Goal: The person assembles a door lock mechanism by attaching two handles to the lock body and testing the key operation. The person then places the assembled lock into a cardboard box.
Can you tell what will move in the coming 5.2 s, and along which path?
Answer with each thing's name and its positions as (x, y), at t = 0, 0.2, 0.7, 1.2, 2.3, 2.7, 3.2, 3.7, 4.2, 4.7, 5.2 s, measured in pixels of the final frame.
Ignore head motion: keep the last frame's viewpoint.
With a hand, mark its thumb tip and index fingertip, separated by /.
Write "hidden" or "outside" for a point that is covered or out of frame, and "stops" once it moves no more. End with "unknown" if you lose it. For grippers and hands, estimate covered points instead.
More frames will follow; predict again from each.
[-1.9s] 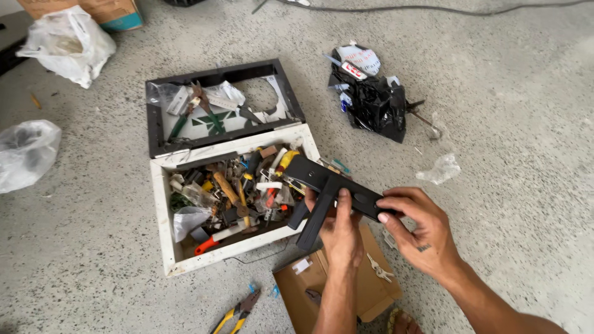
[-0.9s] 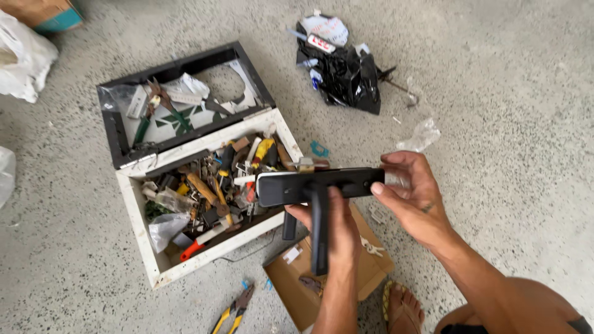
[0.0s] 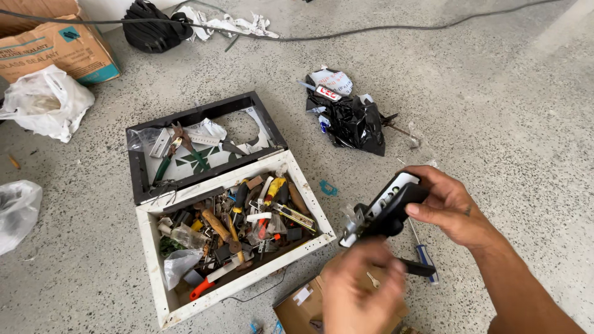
black door lock with lever handles: (386, 213) (388, 228) (365, 203) (395, 202) (413, 176) (427, 162) (440, 150) (458, 154) (466, 160) (493, 169) (498, 171)
left hand: (399, 266)/(390, 253) (396, 262)/(370, 209) (380, 223)/(361, 197) (401, 220)/(371, 191) (406, 210)/(349, 177) (450, 214)/(388, 176) (456, 201)/(416, 178) (478, 213)/(462, 189) (490, 217)/(471, 195) (523, 223)/(497, 205) (530, 221)/(501, 204)
right hand: (408, 209)/(402, 175) (408, 227)/(392, 190) (398, 231)/(395, 197) (414, 195)/(416, 189) (436, 207)/(437, 188) (450, 200)/(453, 184) (458, 191)/(465, 179) (483, 196)/(488, 177) (504, 196)/(492, 188) (532, 209)/(517, 186) (553, 203)/(515, 201)

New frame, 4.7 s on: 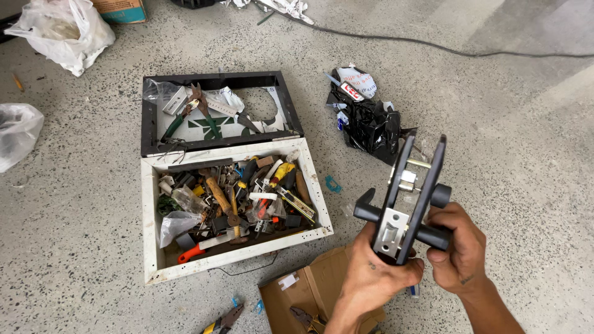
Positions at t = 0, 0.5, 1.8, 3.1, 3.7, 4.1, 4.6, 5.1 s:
black door lock with lever handles: (409, 199) (416, 203) (437, 212) (422, 228) (389, 204) (369, 195) (368, 206) (377, 217)
left hand: (421, 265)/(405, 239) (428, 265)/(408, 240) (426, 268)/(424, 252) (445, 290)/(438, 265) (419, 250)/(406, 234) (392, 236)/(387, 228) (379, 258)/(375, 243) (386, 267)/(383, 252)
right hand: (431, 253)/(431, 224) (458, 251)/(430, 239) (462, 283)/(459, 254) (453, 287)/(446, 254) (430, 238)/(410, 225) (404, 223)/(390, 227) (413, 216)/(421, 192) (398, 224)/(410, 211)

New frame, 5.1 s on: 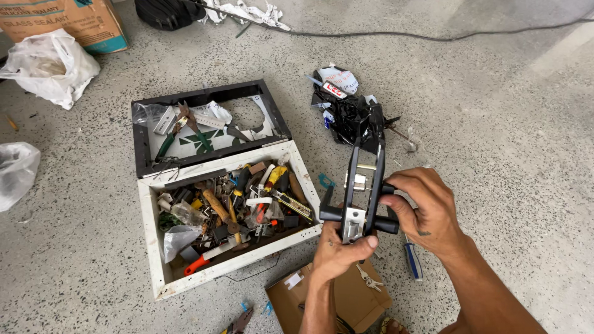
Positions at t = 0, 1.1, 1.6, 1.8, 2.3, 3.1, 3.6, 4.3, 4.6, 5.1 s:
black door lock with lever handles: (363, 195) (379, 199) (380, 196) (384, 195) (396, 192) (398, 197) (403, 199) (408, 204) (425, 207) (418, 205)
left hand: (377, 239)/(373, 228) (381, 250)/(373, 222) (386, 246)/(375, 222) (388, 248)/(378, 224) (401, 248)/(388, 227) (406, 252)/(397, 217) (408, 256)/(401, 227) (418, 262)/(406, 234) (428, 268)/(415, 242) (425, 265)/(411, 237)
right hand: (381, 198)/(390, 184) (404, 191)/(385, 199) (408, 193)/(392, 188) (414, 203)/(399, 189) (423, 186)/(403, 188) (428, 191)/(411, 206) (421, 210)/(417, 196) (426, 214)/(423, 196) (458, 201)/(440, 192) (431, 212)/(438, 203)

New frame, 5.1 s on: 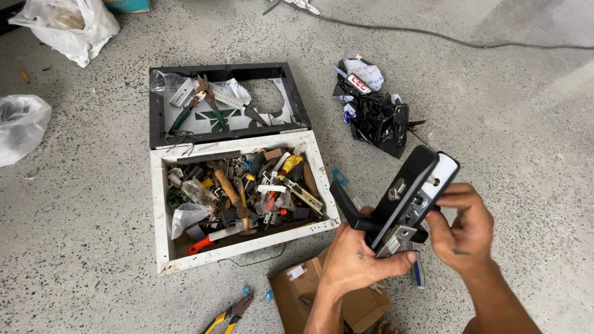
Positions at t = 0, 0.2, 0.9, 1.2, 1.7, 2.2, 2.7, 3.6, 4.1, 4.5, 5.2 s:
black door lock with lever handles: (413, 201) (411, 200) (426, 205) (424, 204) (426, 201) (432, 203) (430, 203) (423, 200) (417, 198) (426, 198) (426, 203)
left hand: (411, 262)/(401, 233) (412, 260)/(402, 231) (419, 266)/(407, 238) (419, 263)/(406, 233) (423, 264)/(406, 235) (425, 263)/(398, 226) (427, 265)/(421, 236) (423, 260)/(412, 231) (421, 259)/(410, 229) (425, 259)/(420, 232) (423, 265)/(418, 236)
right hand: (426, 210)/(434, 202) (424, 208)/(437, 199) (450, 214)/(438, 203) (430, 212)/(441, 201) (439, 213)/(439, 197) (441, 220)/(441, 201) (440, 215)/(451, 204) (435, 214)/(449, 196) (438, 209)/(440, 196) (447, 211)/(446, 195) (438, 223)/(445, 182)

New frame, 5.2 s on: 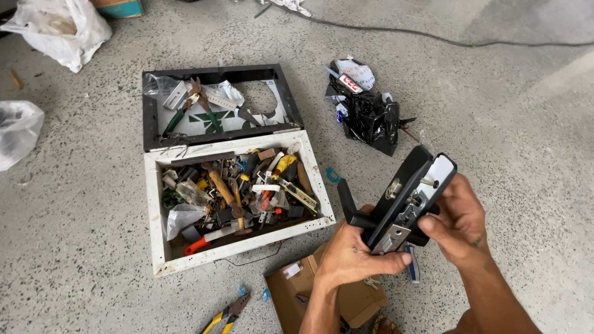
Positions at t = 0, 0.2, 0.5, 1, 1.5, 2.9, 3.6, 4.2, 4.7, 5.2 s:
black door lock with lever handles: (409, 199) (417, 213) (424, 231) (433, 236) (435, 236) (414, 220) (421, 218) (414, 214) (423, 216) (427, 212)
left hand: (407, 261)/(403, 233) (408, 276)/(404, 240) (414, 293)/(405, 262) (422, 299)/(414, 270) (427, 301)/(416, 276) (417, 279)/(409, 254) (421, 282)/(418, 248) (417, 270)/(410, 246) (426, 278)/(418, 248) (431, 271)/(421, 258)
right hand: (421, 219)/(427, 178) (428, 219)/(433, 189) (429, 227)/(438, 208) (444, 234)/(450, 204) (444, 230)/(452, 209) (446, 221)/(424, 214) (451, 222)/(428, 227) (429, 220)/(440, 211) (459, 212)/(455, 238) (441, 216)/(450, 206)

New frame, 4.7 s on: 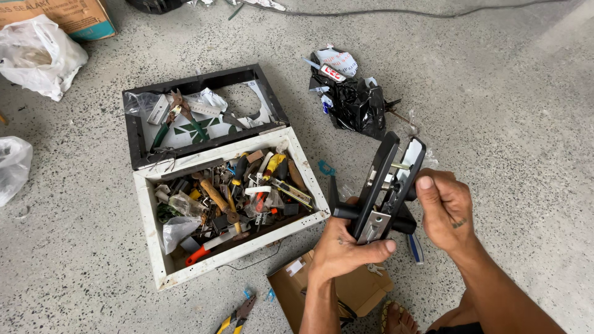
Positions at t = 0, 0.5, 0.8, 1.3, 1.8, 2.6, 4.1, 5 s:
black door lock with lever handles: (389, 188) (388, 184) (389, 185) (417, 186) (404, 186) (394, 195) (306, 202) (299, 188)
bunch of silver keys: (376, 270) (376, 270) (376, 270) (376, 270) (376, 270) (376, 270) (376, 270) (343, 228)
left hand: (394, 247)/(386, 220) (396, 238)/(388, 228) (397, 247)/(384, 230) (412, 252)/(380, 214) (409, 250)/(398, 231) (409, 252)/(377, 222) (337, 250)/(309, 207) (327, 218)/(306, 191)
right hand: (424, 180)/(425, 206) (403, 186)/(409, 175) (402, 193)/(403, 178) (443, 181)/(429, 175) (417, 198)/(426, 178) (421, 190)/(405, 184) (354, 200)/(345, 194) (347, 204)/(354, 201)

